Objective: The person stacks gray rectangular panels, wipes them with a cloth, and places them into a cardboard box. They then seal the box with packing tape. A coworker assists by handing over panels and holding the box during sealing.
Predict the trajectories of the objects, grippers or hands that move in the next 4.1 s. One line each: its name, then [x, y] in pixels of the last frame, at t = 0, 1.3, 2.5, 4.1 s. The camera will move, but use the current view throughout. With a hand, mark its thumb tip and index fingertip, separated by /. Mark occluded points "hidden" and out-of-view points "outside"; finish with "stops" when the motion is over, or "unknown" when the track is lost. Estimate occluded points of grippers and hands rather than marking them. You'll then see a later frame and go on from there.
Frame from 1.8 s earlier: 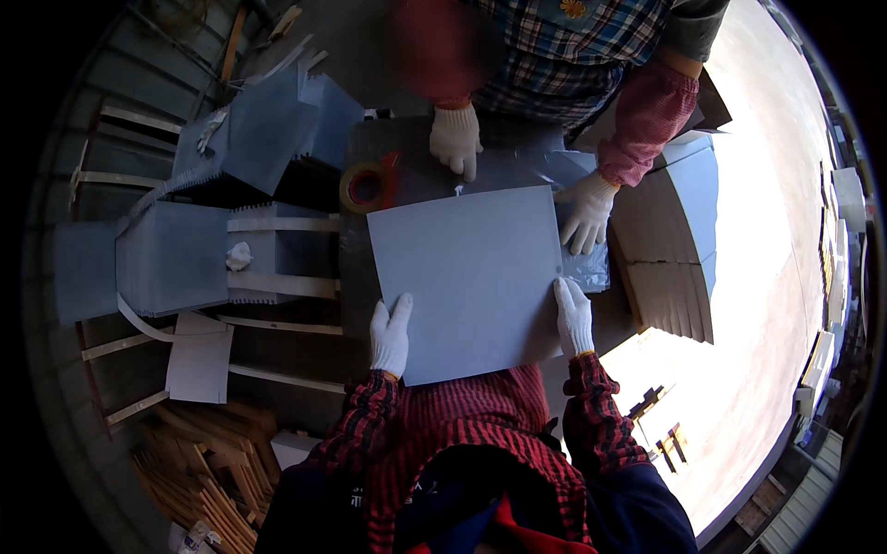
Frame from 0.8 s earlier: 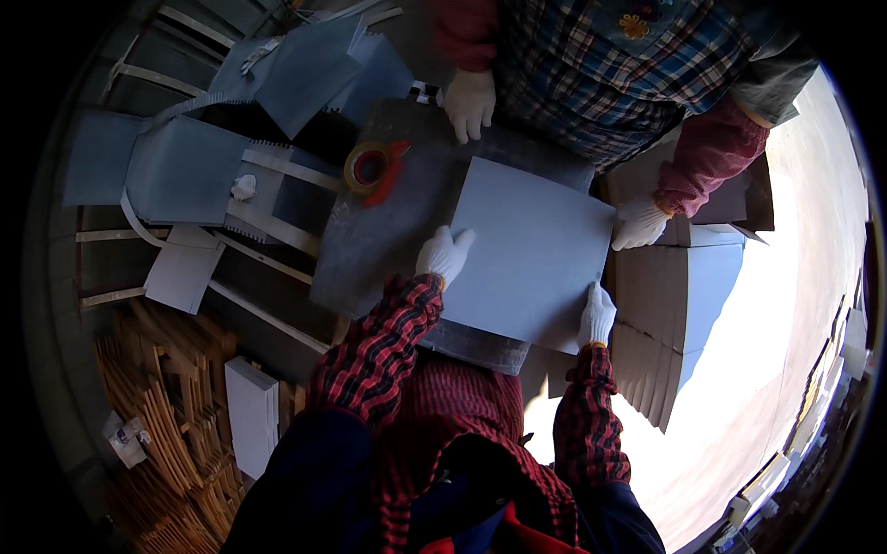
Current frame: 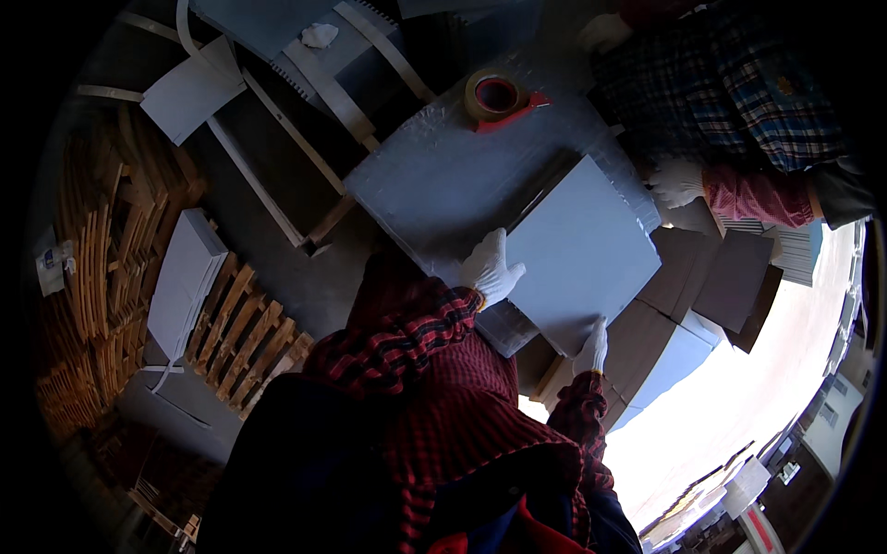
gray rectangular panel: [582, 253] [593, 250] [601, 249] [601, 249]
left hand: [522, 266]/[497, 229] [513, 304]/[514, 265] [294, 340]/[298, 328] outside
right hand: [609, 318]/[596, 315] [634, 329]/[629, 338] [472, 348]/[482, 343] [367, 115]/[367, 91]

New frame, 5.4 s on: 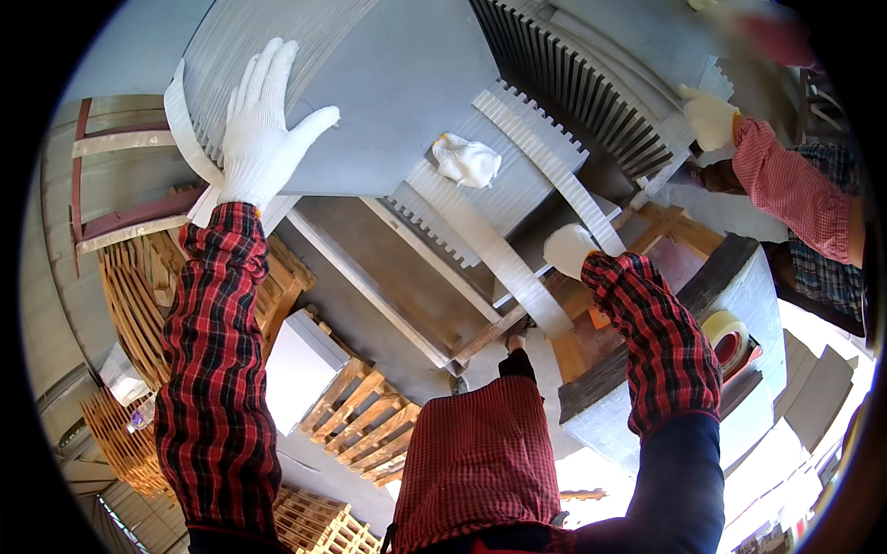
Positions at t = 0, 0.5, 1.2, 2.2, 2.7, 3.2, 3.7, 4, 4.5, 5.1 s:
gray rectangular panel: hidden [456, 351] [499, 443] [571, 409] [576, 411] [555, 429] [602, 399] [584, 385] [589, 383] [573, 386]
white wiping cloth: [466, 159] [466, 159] [466, 159] [466, 159] [466, 159] [480, 156] [502, 429] [536, 356] [504, 432] [645, 366]
left hand: [327, 105]/[291, 41] [323, 225]/[286, 172] [413, 424]/[435, 411] [516, 394]/[510, 376] [486, 406]/[511, 400] [499, 426]/[521, 420] [477, 409]/[506, 400] [466, 398]/[491, 390] [457, 405]/[493, 389] [481, 399]/[490, 383]
right hand: [558, 257]/[562, 254] [484, 366]/[495, 357] [552, 465]/[556, 448] [603, 391]/[614, 358] [536, 274]/[546, 229] [496, 172]/[490, 149] [522, 444]/[513, 437] [549, 375]/[539, 353] [529, 437]/[514, 429] [650, 383]/[652, 367]

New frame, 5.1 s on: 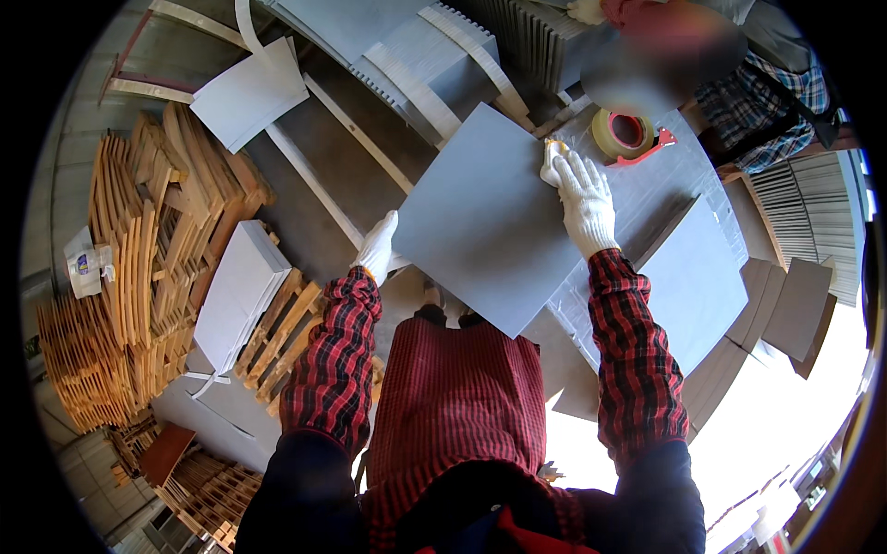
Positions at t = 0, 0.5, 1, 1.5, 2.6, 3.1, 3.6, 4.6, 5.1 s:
gray rectangular panel: [492, 219] [504, 217] [510, 211] [494, 209] [497, 210] [494, 199] [489, 205] [514, 217] [505, 213]
white wiping cloth: [553, 161] [442, 282] [479, 297] [570, 180] [579, 256] [429, 229] [561, 234] [586, 276] [582, 272]
left hand: [394, 211]/[407, 215] [401, 206]/[410, 218] [400, 203]/[412, 210] [387, 207]/[409, 221] [435, 235]/[447, 237] [382, 221]/[423, 223] [418, 214]/[438, 224] [454, 167]/[444, 170] [449, 165]/[445, 170]
right hand: [568, 191]/[560, 159] [456, 312]/[452, 280] [468, 329]/[462, 302] [546, 207]/[549, 181] [580, 260]/[577, 247] [441, 244]/[434, 217] [561, 238]/[565, 215] [586, 271]/[611, 266] [587, 232]/[577, 239]

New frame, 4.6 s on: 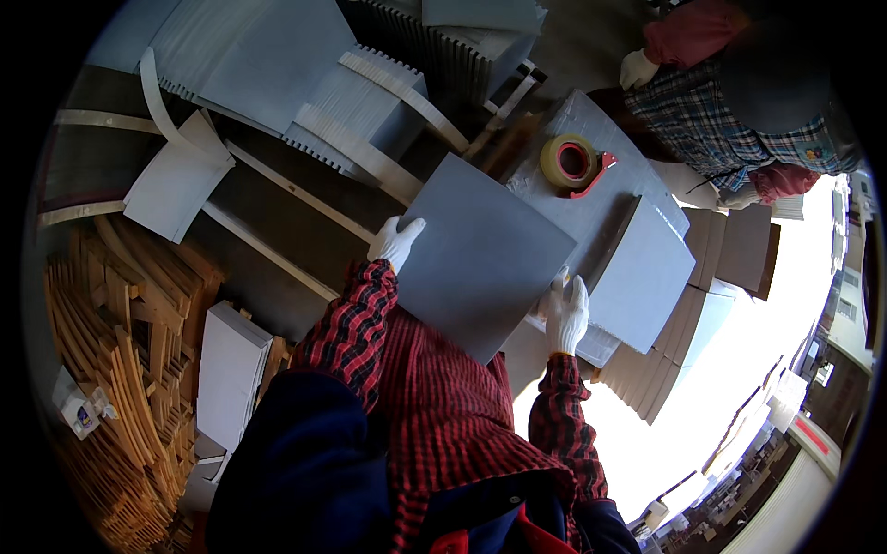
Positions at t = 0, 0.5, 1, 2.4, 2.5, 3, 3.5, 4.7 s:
gray rectangular panel: [482, 253] [475, 255] [499, 220] [519, 268] [528, 268] [520, 264] [533, 248] [526, 372]
left hand: [418, 224]/[405, 223] [413, 222]/[406, 223] [371, 177]/[393, 166] [411, 218]/[417, 202] [418, 217]/[427, 200] [399, 209]/[405, 190] [362, 188]/[394, 187] [417, 375]/[441, 329]
right hand: [557, 290]/[576, 278] [551, 258]/[542, 260] [624, 272]/[607, 253] [637, 289]/[631, 275] [643, 293]/[636, 279] [647, 285]/[643, 268] [675, 296]/[675, 263] [550, 459]/[552, 417]

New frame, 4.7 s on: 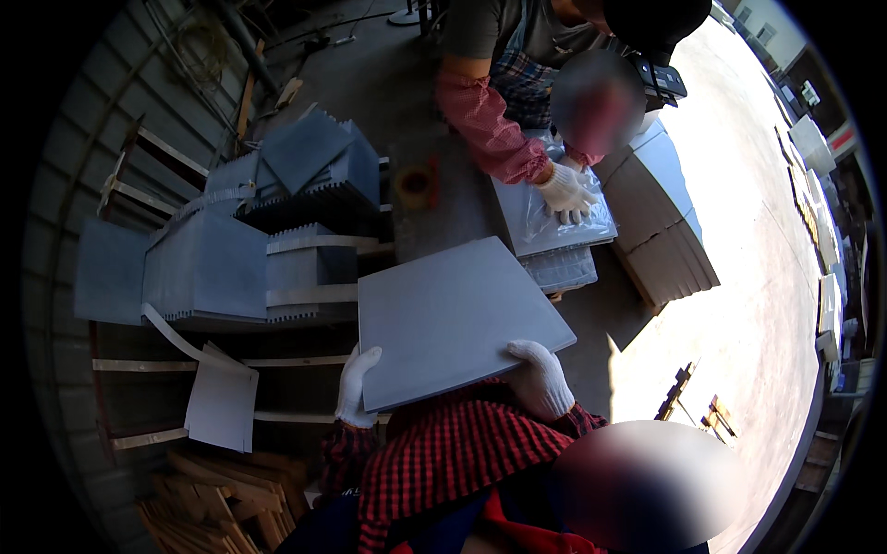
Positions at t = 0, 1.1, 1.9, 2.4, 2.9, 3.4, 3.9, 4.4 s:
gray rectangular panel: [455, 319] [536, 260] [542, 203] [540, 207] [540, 208] [546, 200] [525, 202] hidden
stack of gray panels: hidden hidden hidden hidden [548, 190] [547, 192] [525, 190] [528, 154]
left hand: [377, 350]/[385, 328] [478, 278]/[473, 265] [508, 217]/[499, 210] [501, 233]/[475, 222] [526, 235]/[487, 246] [518, 234]/[490, 242] [484, 247]/[466, 245] [531, 197]/[538, 179]
right hand: [511, 350]/[503, 332] [600, 285]/[584, 286] [595, 230]/[590, 227] [588, 251]/[582, 262] [599, 221]/[590, 233] [600, 216]/[596, 219] [571, 218]/[590, 196] [536, 223]/[570, 201]

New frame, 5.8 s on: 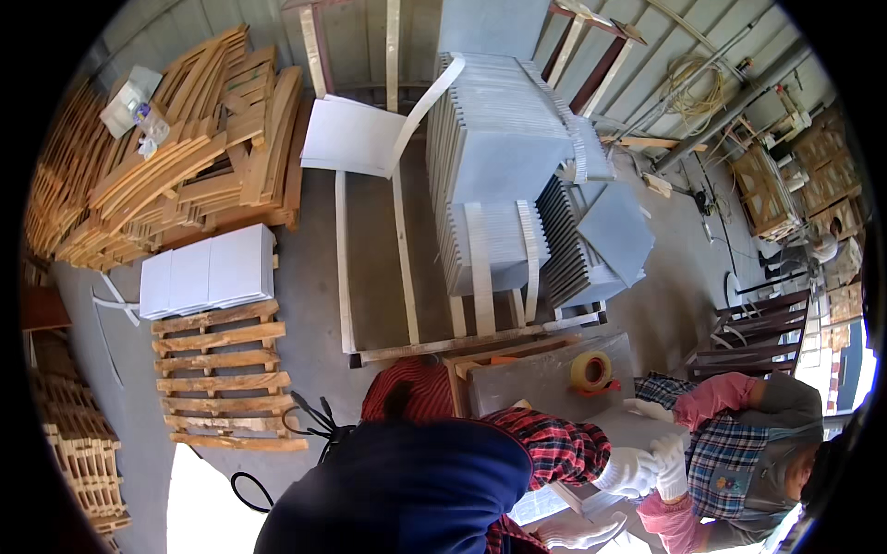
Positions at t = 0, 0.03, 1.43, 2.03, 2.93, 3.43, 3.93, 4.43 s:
stack of gray panels: [617, 450] [613, 445] [590, 444] stops
flattened white cardboard box: [352, 136] [352, 136] [352, 136] [346, 142] [343, 183] [342, 204] [282, 273] [413, 447]
left hand: [629, 486]/[636, 481] [634, 481]/[642, 478] [266, 323]/[277, 320] [258, 278]/[266, 285] [271, 252]/[280, 262] [246, 286]/[254, 286] [206, 309]/[203, 288] [307, 399]/[323, 396]
right hand: [597, 485]/[620, 473] [598, 483]/[621, 470] [356, 307]/[372, 290] [303, 134]/[317, 117] [332, 159]/[339, 156] [332, 190]/[332, 183] [288, 282]/[282, 272] [441, 510]/[455, 493]

